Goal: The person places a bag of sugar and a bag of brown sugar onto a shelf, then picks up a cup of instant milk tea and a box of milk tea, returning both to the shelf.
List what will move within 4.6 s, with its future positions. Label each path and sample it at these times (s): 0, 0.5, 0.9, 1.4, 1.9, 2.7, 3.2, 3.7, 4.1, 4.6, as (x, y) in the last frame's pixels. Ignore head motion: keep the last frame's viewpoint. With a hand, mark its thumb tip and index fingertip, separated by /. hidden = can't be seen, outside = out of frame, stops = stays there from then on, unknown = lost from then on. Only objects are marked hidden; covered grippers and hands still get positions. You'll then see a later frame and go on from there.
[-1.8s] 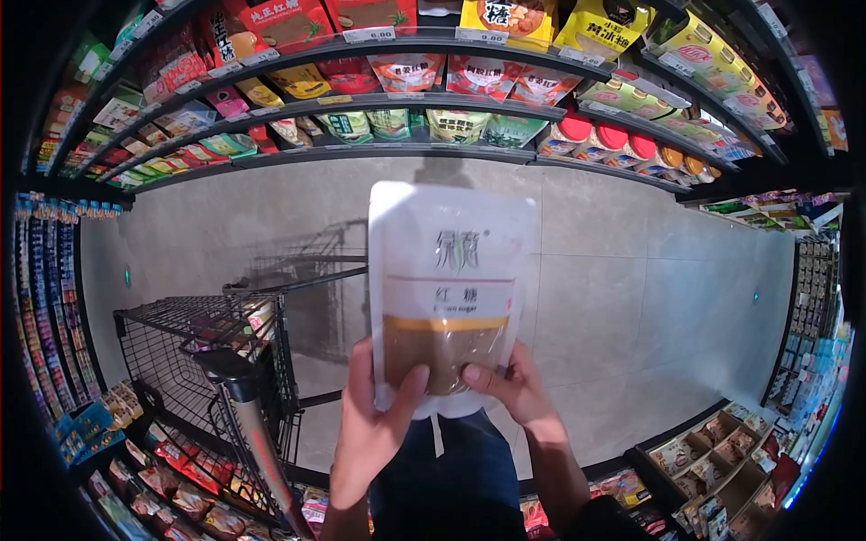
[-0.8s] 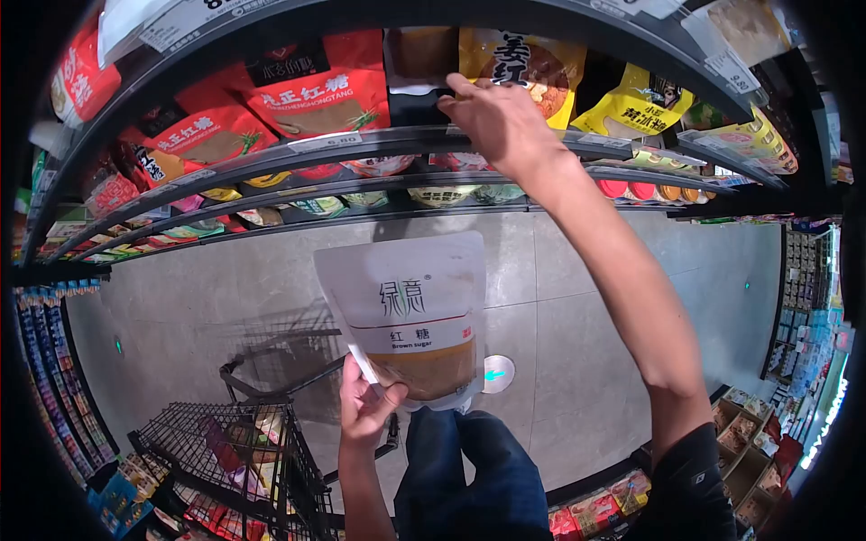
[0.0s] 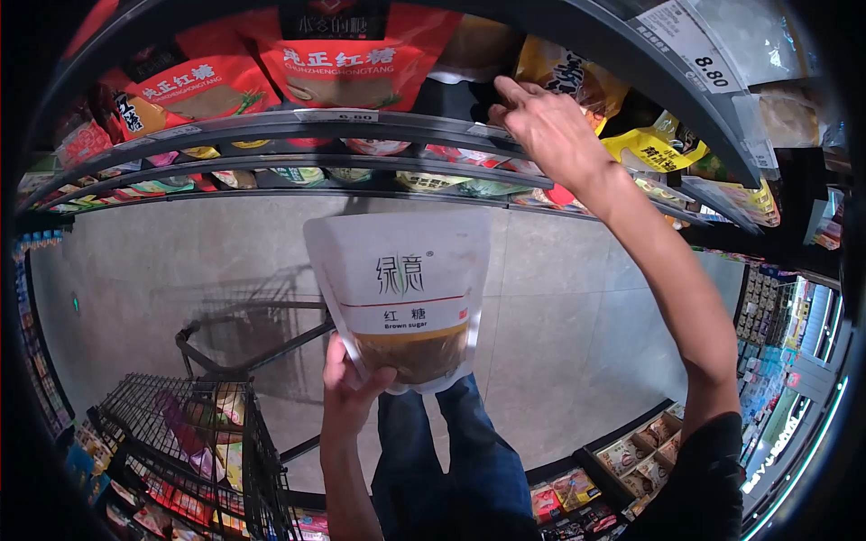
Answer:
white brown sugar pouch: (403, 300) (444, 272) (463, 223) (533, 153) (499, 67) (485, 75) (480, 78) (493, 84) stops
yellow ginger sugar bag: (571, 78) (576, 86) (580, 90) (623, 121) (595, 115) (601, 118) (590, 114) stops
left hand: (397, 371)/(366, 326) (416, 349)/(386, 302) (436, 303)/(411, 260) (497, 215)/(474, 165) (476, 77)/(443, 80) (438, 115)/(434, 79) (456, 135)/(439, 93) (472, 316)/(458, 284) (473, 456)/(468, 444) outside
right hand: (518, 126)/(511, 121) (521, 113)/(513, 105) (526, 134)/(507, 100) (554, 227)/(562, 201) (535, 89)/(538, 79) (538, 95)/(547, 83) (531, 81)/(539, 51) (531, 289)/(536, 263) (521, 476)/(522, 471) (536, 471)/(530, 466)

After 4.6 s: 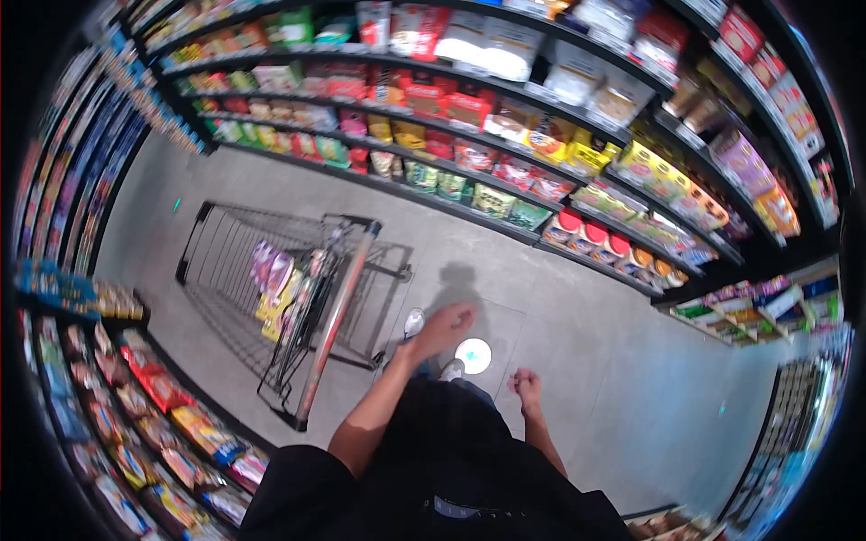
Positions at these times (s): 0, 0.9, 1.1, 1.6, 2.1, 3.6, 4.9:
purple milk tea box: (271, 269) (271, 269) (273, 268) (276, 272) (251, 281) (367, 358) (605, 337)
black wire shopping cart: (271, 291) (289, 290) (285, 292) (281, 296) (264, 280) (457, 347) (457, 347)
left hand: (474, 318)/(476, 309) (275, 321)/(266, 319) (281, 313)/(269, 306) (272, 287)/(275, 280) (239, 284)/(249, 282) (403, 401)/(393, 384) (635, 379)/(618, 365)
right hand: (521, 370)/(517, 370) (310, 300)/(304, 298) (311, 299)/(306, 296) (311, 306)/(310, 300) (307, 311)/(312, 307) (417, 371)/(404, 363) (668, 341)/(653, 324)

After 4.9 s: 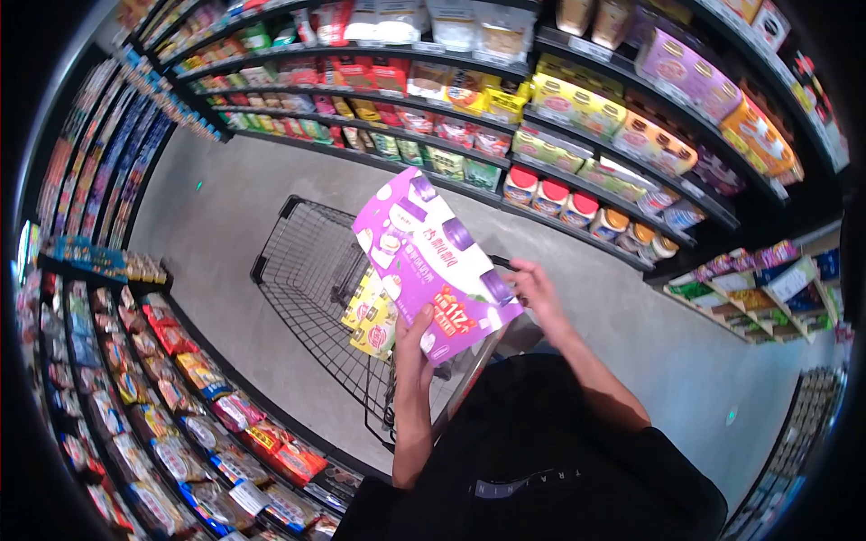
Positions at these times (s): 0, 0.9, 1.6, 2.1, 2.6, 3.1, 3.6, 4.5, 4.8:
purple milk tea box: (433, 265) (660, 274) (676, 279) (695, 261) (722, 231) (731, 189) (717, 189) stops
left hand: (426, 307)/(427, 293) (624, 253)/(623, 253) (641, 260)/(642, 252) (664, 242)/(661, 231) (691, 233)/(692, 211) (703, 192)/(700, 175) (694, 184)/(690, 166) (625, 253)/(621, 243) (557, 281)/(551, 265)
right hand: (518, 279)/(514, 260) (687, 314)/(676, 289) (691, 314)/(690, 302) (715, 291)/(711, 278) (736, 263)/(739, 241) (747, 206)/(749, 193) (730, 208)/(734, 200) (647, 278)/(643, 275) (615, 194)/(608, 193)

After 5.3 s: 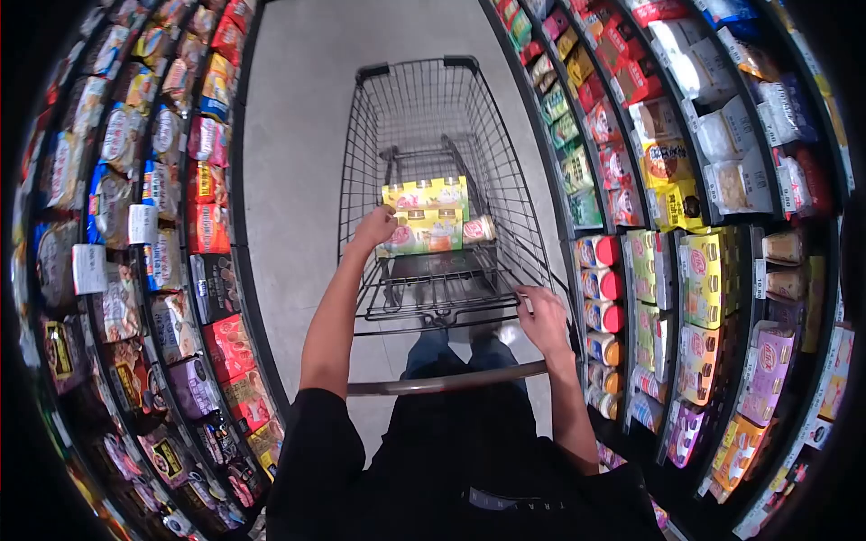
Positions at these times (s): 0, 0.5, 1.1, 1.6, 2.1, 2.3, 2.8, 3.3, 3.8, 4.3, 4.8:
milk tea cup with gold lid: (478, 230) (480, 231) (481, 227) (520, 216) (550, 296) (552, 311) (615, 371) (663, 447) (667, 499) (670, 525) (712, 519)
black wire shopping cart: (426, 210) (448, 186) (475, 192) (453, 209) stops
left hand: (397, 221)/(394, 214) (481, 242)/(488, 224) (489, 237)/(485, 213) (537, 246)/(524, 195) (546, 298)/(540, 260) (543, 314)/(544, 278) (614, 384)/(620, 347) (663, 458)/(673, 427) (667, 503)/(679, 485) (662, 527)/(682, 515) (666, 511)/(680, 504)
right hand: (523, 304)/(520, 293) (525, 303)/(528, 291) (518, 304)/(524, 298) (543, 285)/(566, 257) (548, 316)/(556, 280) (554, 334)/(561, 298) (624, 392)/(613, 357) (661, 467)/(663, 439) (660, 515)/(667, 499) (663, 531)/(671, 524) (713, 511)/(705, 528)

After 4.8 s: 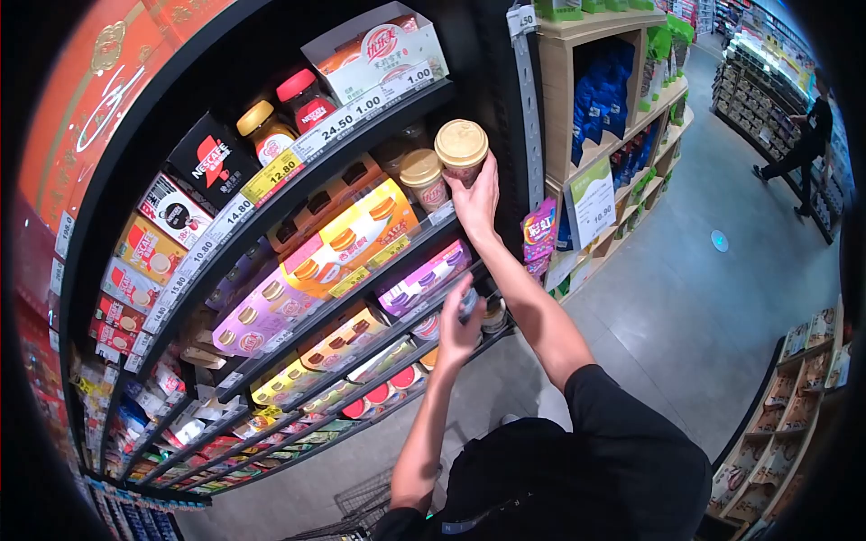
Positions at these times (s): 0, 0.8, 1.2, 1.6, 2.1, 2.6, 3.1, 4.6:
left hand: (484, 302)/(467, 276) (452, 218)/(444, 186) (460, 165)/(436, 137) (452, 170)/(443, 142) (434, 185)/(421, 153) (435, 185)/(423, 151) (432, 186)/(418, 155) (374, 530)/(367, 523)
right hand: (449, 175)/(485, 144) (451, 177)/(470, 136) (455, 177)/(465, 136) (459, 185)/(464, 144) (455, 178)/(462, 140) (444, 174)/(452, 138) (446, 171)/(447, 141) (407, 446)/(399, 442)

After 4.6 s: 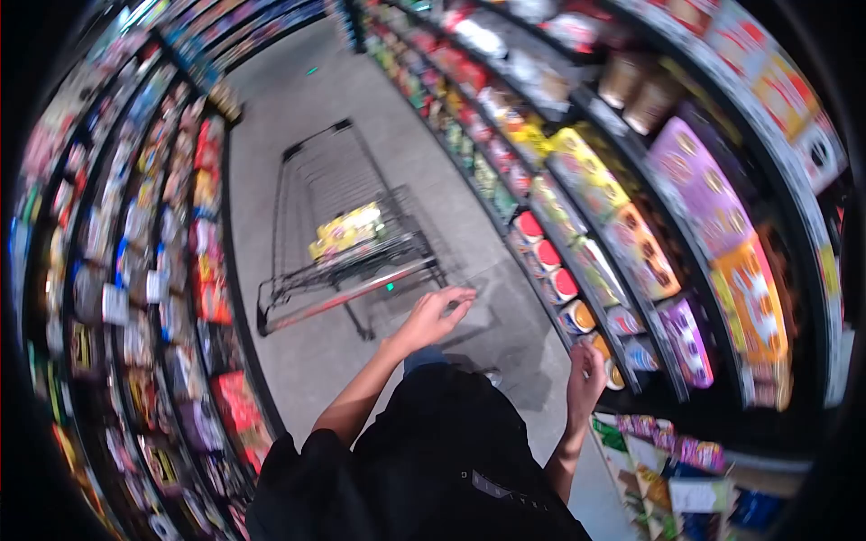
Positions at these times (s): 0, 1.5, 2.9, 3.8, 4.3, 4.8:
yellow-green milk tea box: (352, 238) (350, 238) (317, 190) (439, 216) (554, 176) (592, 156)
left hand: (466, 307)/(471, 295) (331, 253)/(327, 251) (288, 198)/(288, 194) (408, 182)/(413, 182) (532, 152)/(536, 159) (578, 124)/(579, 125)
right hand: (580, 353)/(583, 342) (362, 233)/(378, 221) (335, 176)/(366, 176) (477, 249)/(502, 257) (591, 216)/(592, 220) (625, 177)/(630, 185)

